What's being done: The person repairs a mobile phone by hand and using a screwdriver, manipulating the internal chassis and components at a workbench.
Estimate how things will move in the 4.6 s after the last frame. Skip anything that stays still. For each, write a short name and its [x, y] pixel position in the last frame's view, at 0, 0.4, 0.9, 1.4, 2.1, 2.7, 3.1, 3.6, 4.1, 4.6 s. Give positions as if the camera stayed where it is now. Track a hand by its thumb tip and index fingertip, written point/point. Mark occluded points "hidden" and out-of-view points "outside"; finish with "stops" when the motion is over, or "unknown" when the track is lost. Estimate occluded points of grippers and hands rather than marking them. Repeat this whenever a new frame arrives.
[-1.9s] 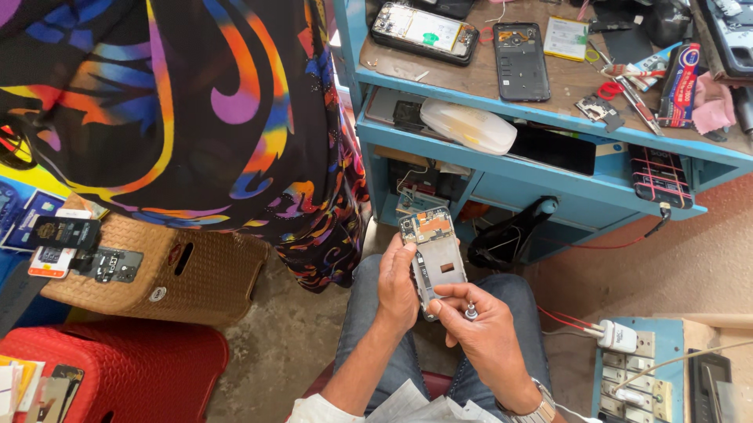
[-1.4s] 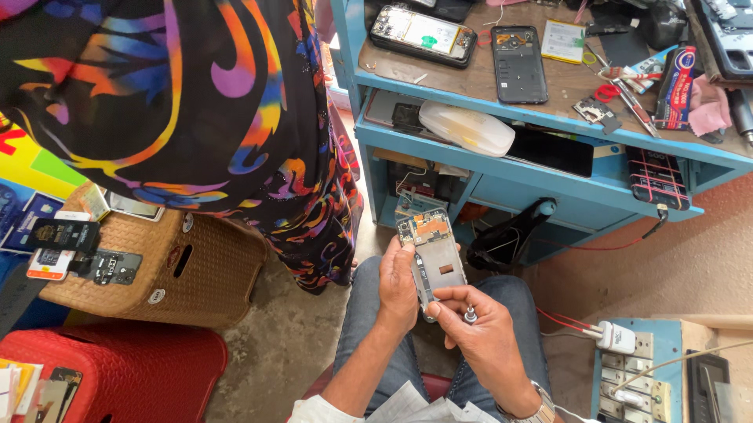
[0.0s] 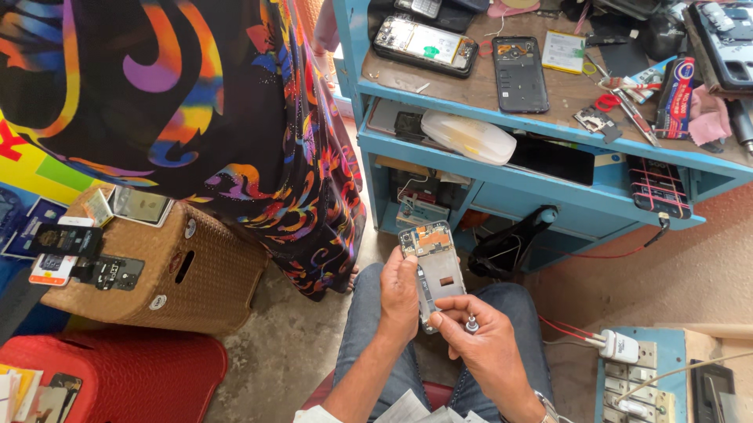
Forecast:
opened phone chassis: [435, 274] [429, 280] [432, 290] [443, 288] [446, 303] [445, 312] [454, 322] stops
silver precision screwdriver: [472, 323] [471, 332] [632, 115] [651, 133] [481, 261] [500, 260] [491, 266] stops
black motherboard cover plate: [598, 122] [598, 122] [602, 119] [604, 129] [444, 259] [443, 271] [455, 284] stops
left hand: [411, 254]/[429, 243] [406, 257]/[423, 244] [401, 257]/[431, 250] [426, 274]/[441, 247] [424, 278]/[443, 263] [423, 278]/[442, 271] [437, 290]/[452, 290] [444, 293]/[452, 298] [446, 294]/[456, 298] [449, 291]/[456, 290]
right hand: [437, 319]/[434, 308] [442, 322]/[448, 311] [594, 136]/[625, 117] [599, 147]/[620, 121] [463, 280]/[450, 243] [469, 266]/[461, 262] [466, 270]/[464, 276] [459, 275]/[456, 279] stops

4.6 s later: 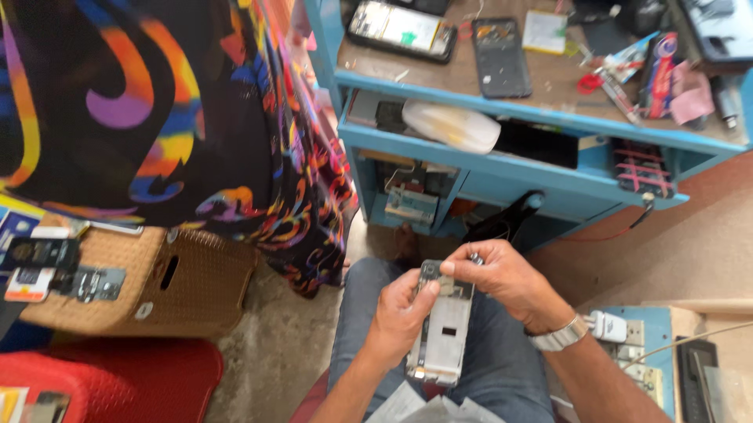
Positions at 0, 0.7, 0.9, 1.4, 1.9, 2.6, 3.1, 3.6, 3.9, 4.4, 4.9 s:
opened phone chassis: [442, 322] [428, 308] [427, 306] [427, 303] [436, 292] [431, 295] [428, 303] [428, 302] [428, 300] [424, 294] [425, 294]
silver precision screwdriver: [474, 258] [559, 128] [556, 85] [557, 80] [481, 228] [466, 264] [469, 270] [458, 267] [453, 265] [454, 267] [447, 267]
black motherboard cover plate: [446, 278] [425, 269] [425, 266] [425, 262] [433, 248] [429, 249] [429, 258] stops
left hand: [436, 286]/[444, 283] [420, 274]/[430, 271] [419, 272]/[429, 268] [419, 268]/[402, 231] [428, 256]/[437, 241] [427, 259]/[437, 251] [429, 266]/[437, 257] [427, 274]/[432, 259] [426, 275]/[432, 259] [419, 279]/[430, 260] [419, 281]/[429, 261]
right hand: [445, 267]/[444, 274] [545, 132]/[544, 111] [535, 83]/[544, 72] [538, 77]/[544, 72] [490, 227]/[477, 221] [463, 271]/[458, 257] [462, 274]/[459, 260] [444, 269]/[449, 252] [441, 269]/[445, 251] [441, 275]/[449, 254] [441, 268]/[445, 253]

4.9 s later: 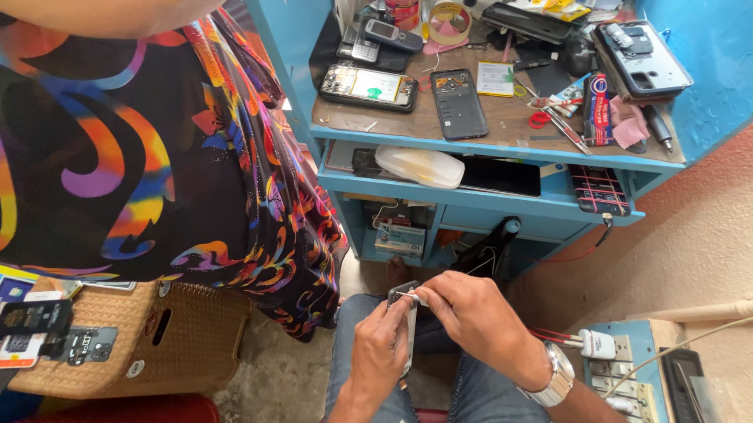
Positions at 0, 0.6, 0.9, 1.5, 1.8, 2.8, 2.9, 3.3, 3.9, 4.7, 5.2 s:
opened phone chassis: [408, 328] [407, 327] [407, 325] [406, 320] [407, 320] [388, 346] [388, 348] [390, 334] [433, 331] [433, 348] [426, 348]
silver precision screwdriver: [424, 300] [420, 296] [432, 302] [420, 294] [432, 299] [469, 65] [461, 66] [486, 61] [476, 305] [473, 326] [474, 330]
black motherboard cover plate: [404, 294] [402, 293] [401, 294] [401, 290] [401, 290] [379, 311] [379, 314] [381, 299] [429, 285] [430, 299] [425, 304]
left hand: [402, 316]/[409, 295] [402, 314]/[409, 295] [402, 314]/[408, 293] [402, 312]/[408, 291] [403, 313]/[409, 291] [376, 321]/[380, 306] [377, 325]/[380, 309] [378, 311]/[383, 297] [425, 296]/[436, 284] [430, 313]/[438, 308] [421, 313]/[411, 272]
right hand: [418, 301]/[421, 287] [417, 300]/[420, 290] [416, 307]/[419, 290] [416, 298]/[421, 290] [417, 299]/[419, 287] [464, 66]/[471, 59] [458, 67]/[466, 59] [474, 60]/[481, 53] [468, 314]/[471, 295] [464, 336]/[464, 315] [466, 335]/[468, 318]

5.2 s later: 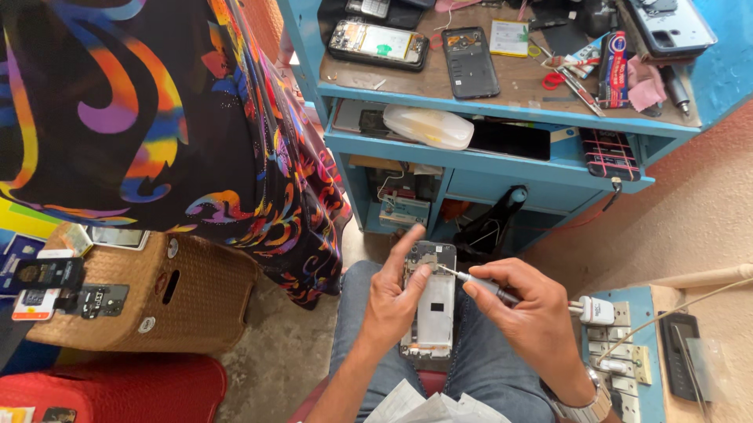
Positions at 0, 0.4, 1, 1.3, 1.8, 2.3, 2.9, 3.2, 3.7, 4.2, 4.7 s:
opened phone chassis: [431, 301] [425, 298] [425, 298] [425, 298] [424, 297] [423, 295] [419, 293] [415, 288] stops
silver precision screwdriver: [480, 284] [451, 288] [449, 287] [448, 285] [448, 286] [448, 287] [446, 289] [435, 287] [442, 289] [433, 289] [434, 288]
black motherboard cover plate: [432, 258] [426, 259] [425, 258] [425, 258] [424, 258] [422, 258] [419, 258] [415, 260] stops
left hand: [427, 267]/[419, 227] [421, 271]/[383, 222] [421, 271]/[385, 221] [421, 274]/[385, 222] [420, 273]/[384, 223] [420, 274]/[385, 224] stops
right hand: [472, 289]/[474, 273] [439, 294]/[442, 276] [437, 296]/[440, 276] [436, 293]/[439, 274] [434, 295]/[437, 277] [436, 295]/[438, 277] [433, 298]/[440, 280] [430, 286]/[431, 277] [430, 299]/[432, 273] [428, 282]/[430, 265] [432, 280]/[434, 264]

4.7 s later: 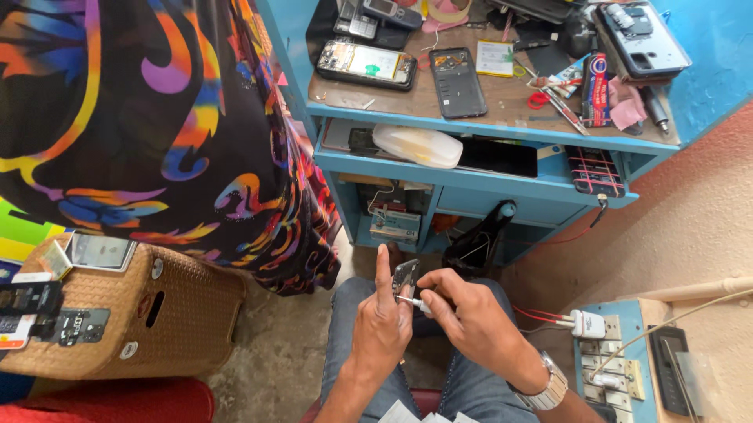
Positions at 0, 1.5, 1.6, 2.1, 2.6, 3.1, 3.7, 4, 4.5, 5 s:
opened phone chassis: [407, 303] [381, 325] [381, 322] [401, 300] [400, 326] [401, 334] [394, 336] [393, 336] [384, 331] [389, 337]
silver precision screwdriver: [426, 307] [463, 42] [461, 41] [462, 191] [448, 290] [436, 302] [438, 307] [437, 308] [449, 306] [441, 311]
black motherboard cover plate: [405, 276] [369, 291] [369, 289] [389, 263] [391, 286] [392, 290] [388, 294] [388, 294] [375, 298] [372, 304]
left hand: [407, 293]/[377, 246] [365, 297]/[357, 279] [365, 293]/[357, 275] [387, 269]/[383, 246] [389, 293]/[397, 276] [395, 296]/[402, 289] [395, 304]/[400, 295] [395, 305]/[399, 295] [389, 305]/[349, 259] [389, 302]/[385, 293]
right hand: [424, 299]/[426, 282] [451, 43]/[456, 36] [450, 42]/[454, 37] [473, 197]/[469, 191] [455, 288]/[446, 279] [437, 303]/[431, 293] [437, 311]/[432, 298] [436, 314]/[432, 299] [446, 308]/[446, 294] [434, 314]/[436, 297]

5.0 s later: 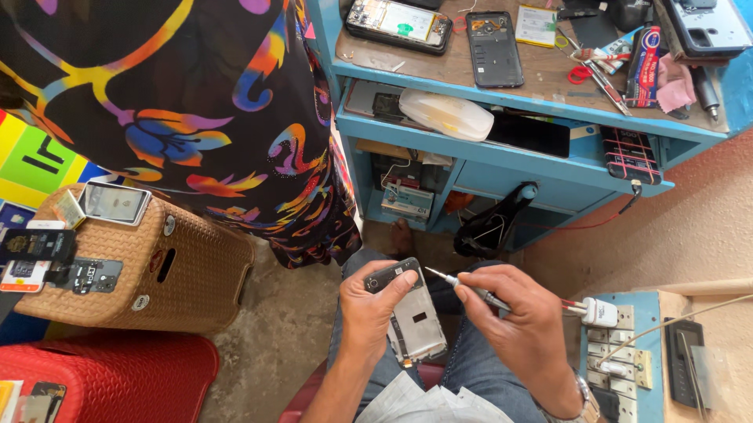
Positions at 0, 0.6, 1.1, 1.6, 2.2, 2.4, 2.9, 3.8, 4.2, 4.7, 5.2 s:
opened phone chassis: [408, 311] [407, 310] [405, 305] [403, 304] [408, 300] [409, 303] [414, 307] [415, 310] [414, 308] [417, 312] [427, 306]
silver precision screwdriver: [469, 288] [459, 286] [452, 288] [446, 284] [453, 296] [451, 300] [451, 296] [451, 290] [449, 286] [457, 279] [463, 282]
right hand: [461, 291]/[465, 274] [447, 289]/[450, 274] [436, 300]/[451, 270] [438, 285]/[444, 278] [434, 300]/[450, 283] [431, 301]/[447, 284] [432, 300]/[449, 283] [437, 296]/[448, 277] [437, 290]/[447, 275] [447, 287]/[454, 258] [436, 283]/[439, 266]

